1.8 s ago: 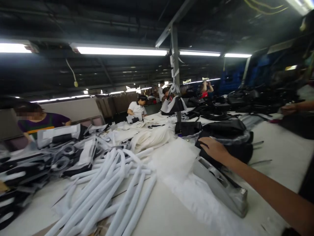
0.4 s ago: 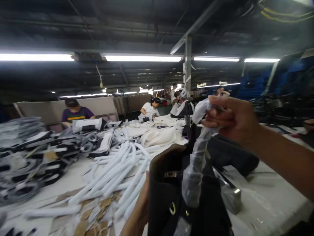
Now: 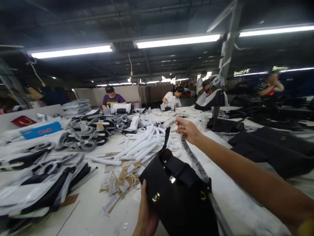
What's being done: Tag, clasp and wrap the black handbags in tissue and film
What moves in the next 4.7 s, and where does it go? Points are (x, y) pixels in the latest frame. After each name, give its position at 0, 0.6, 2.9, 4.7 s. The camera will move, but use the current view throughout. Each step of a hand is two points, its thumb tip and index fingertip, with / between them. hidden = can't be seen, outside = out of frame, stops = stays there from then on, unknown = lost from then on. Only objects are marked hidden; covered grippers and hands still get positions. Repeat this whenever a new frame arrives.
black handbag with gold clasp: (178, 197) (182, 203) hidden (183, 198)
white tissue sheet: (201, 144) (201, 144) (197, 144) (184, 190)
left hand: (149, 180)/(160, 179) (164, 226)/(166, 210) unknown
right hand: (174, 116)/(176, 125) outside/(195, 198) (207, 147)/(202, 147) (192, 218)/(175, 198)

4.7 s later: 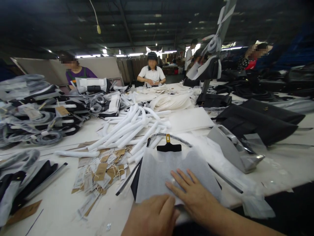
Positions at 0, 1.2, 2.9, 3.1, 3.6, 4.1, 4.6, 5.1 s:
black handbag with gold clasp: (174, 180) (174, 180) (168, 160) (169, 165) (169, 168) (171, 179) stops
white tissue sheet: (176, 176) (176, 178) (168, 161) (170, 166) (171, 171) (174, 184) stops
left hand: (172, 202)/(175, 195) (168, 184)/(172, 169) (163, 156)/(162, 158) (162, 159)/(161, 163) (166, 179)/(168, 169) (173, 198)/(173, 171) (176, 200)/(174, 171) (175, 202)/(174, 176)
right hand: (184, 200)/(165, 185) (188, 188)/(172, 179) (182, 156)/(176, 155) (180, 158)/(175, 160) (182, 175)/(173, 164) (182, 186)/(173, 166) (186, 192)/(174, 183) (183, 191)/(173, 186)

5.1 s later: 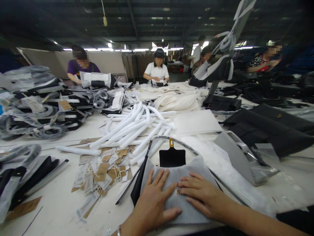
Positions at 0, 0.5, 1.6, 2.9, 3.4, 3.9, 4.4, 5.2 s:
white tissue sheet: (179, 191) (184, 190) (179, 194) (181, 198) (181, 196) stops
left hand: (179, 212)/(179, 183) (179, 213)/(178, 184) (180, 216)/(180, 200) (178, 189)/(185, 193) (180, 202)/(182, 195) (178, 198)/(177, 199) (175, 198)/(176, 200) (175, 200)/(178, 199)
right hand: (188, 201)/(177, 194) (174, 148)/(170, 139) (179, 201)/(174, 177) (183, 205)/(174, 171) (182, 198)/(174, 183) (181, 197)/(175, 187) (182, 197)/(175, 185) (183, 194)/(178, 190)

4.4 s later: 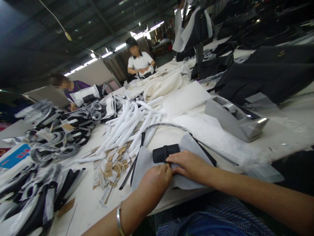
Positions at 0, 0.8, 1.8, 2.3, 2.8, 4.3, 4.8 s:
left hand: (166, 174)/(168, 175) (166, 176)/(170, 174) (166, 169)/(166, 173) (163, 164)/(165, 165) (167, 163)/(168, 163) stops
right hand: (172, 172)/(165, 164) (172, 169)/(167, 167) (172, 170)/(166, 165) (172, 172)/(165, 163) (176, 171)/(165, 157) (175, 171)/(168, 158) (176, 171)/(169, 160)

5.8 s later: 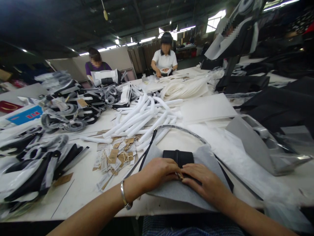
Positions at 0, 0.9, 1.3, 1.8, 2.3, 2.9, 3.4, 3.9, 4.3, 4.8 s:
left hand: (182, 178)/(185, 178) (176, 179)/(174, 180) (177, 177)/(178, 177) (177, 175)/(180, 175) (180, 181)/(179, 182) (178, 178)/(176, 181) (179, 180)/(177, 181) (182, 177)/(181, 176) (180, 181)/(184, 181) (180, 183)/(176, 185)

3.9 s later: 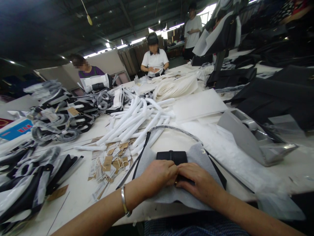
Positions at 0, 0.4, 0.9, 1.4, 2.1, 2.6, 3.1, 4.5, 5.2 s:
black handbag with gold clasp: (176, 178) (176, 177) (176, 177) (176, 178) (174, 179) (168, 178) (167, 178) (180, 177) (180, 178)
white tissue sheet: (177, 183) (177, 182) (177, 183) (177, 183) (175, 183) (175, 180) (172, 179) (186, 179) (185, 179)
left hand: (176, 178)/(174, 177) (173, 183)/(177, 182) (173, 184)/(169, 187) (172, 183)/(171, 184) (177, 201)/(177, 186) (172, 198)/(174, 194) (171, 196)/(173, 191) (164, 156)/(166, 157) (163, 156)/(164, 159)
right hand: (177, 186)/(174, 178) (176, 185)/(173, 174) (176, 185)/(173, 175) (177, 186)/(172, 175) (177, 183)/(173, 173) (171, 154)/(168, 155) (161, 145)/(162, 144) (172, 162)/(163, 147) (171, 164)/(165, 146)

